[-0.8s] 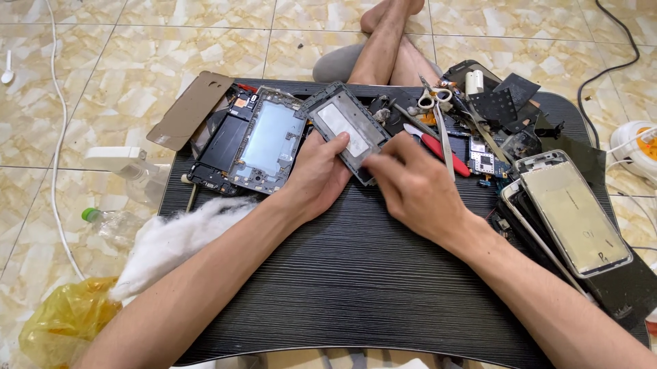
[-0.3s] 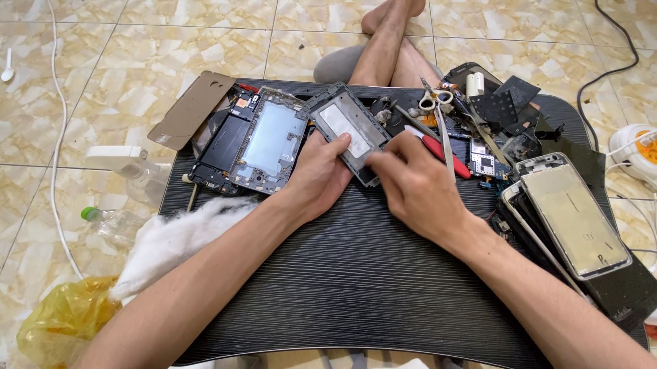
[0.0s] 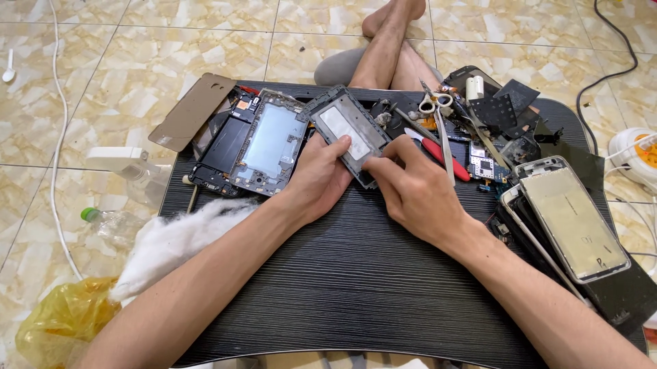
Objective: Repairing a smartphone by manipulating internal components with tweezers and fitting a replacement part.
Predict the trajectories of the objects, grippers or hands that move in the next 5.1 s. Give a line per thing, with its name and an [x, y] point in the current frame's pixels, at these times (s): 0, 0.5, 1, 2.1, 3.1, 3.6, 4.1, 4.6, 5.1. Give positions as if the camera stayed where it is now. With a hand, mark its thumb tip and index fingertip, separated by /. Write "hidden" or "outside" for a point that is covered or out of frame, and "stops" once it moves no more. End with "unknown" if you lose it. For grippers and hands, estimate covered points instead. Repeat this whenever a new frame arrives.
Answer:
right hand: [374, 165]/[365, 166] [372, 165]/[364, 166] [371, 168]/[361, 169] [382, 158]/[373, 156] [375, 161]/[365, 160] [378, 159]/[369, 158] [387, 152]/[377, 154] [389, 147]/[381, 146] [385, 150]/[377, 148]

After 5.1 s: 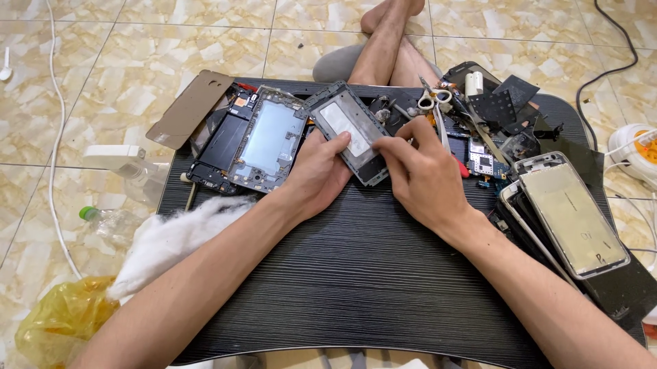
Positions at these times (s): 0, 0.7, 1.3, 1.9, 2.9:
right hand: [384, 146]/[376, 144] [372, 158]/[364, 158] [376, 155]/[368, 155] [382, 150]/[371, 150] [384, 146]/[372, 151]

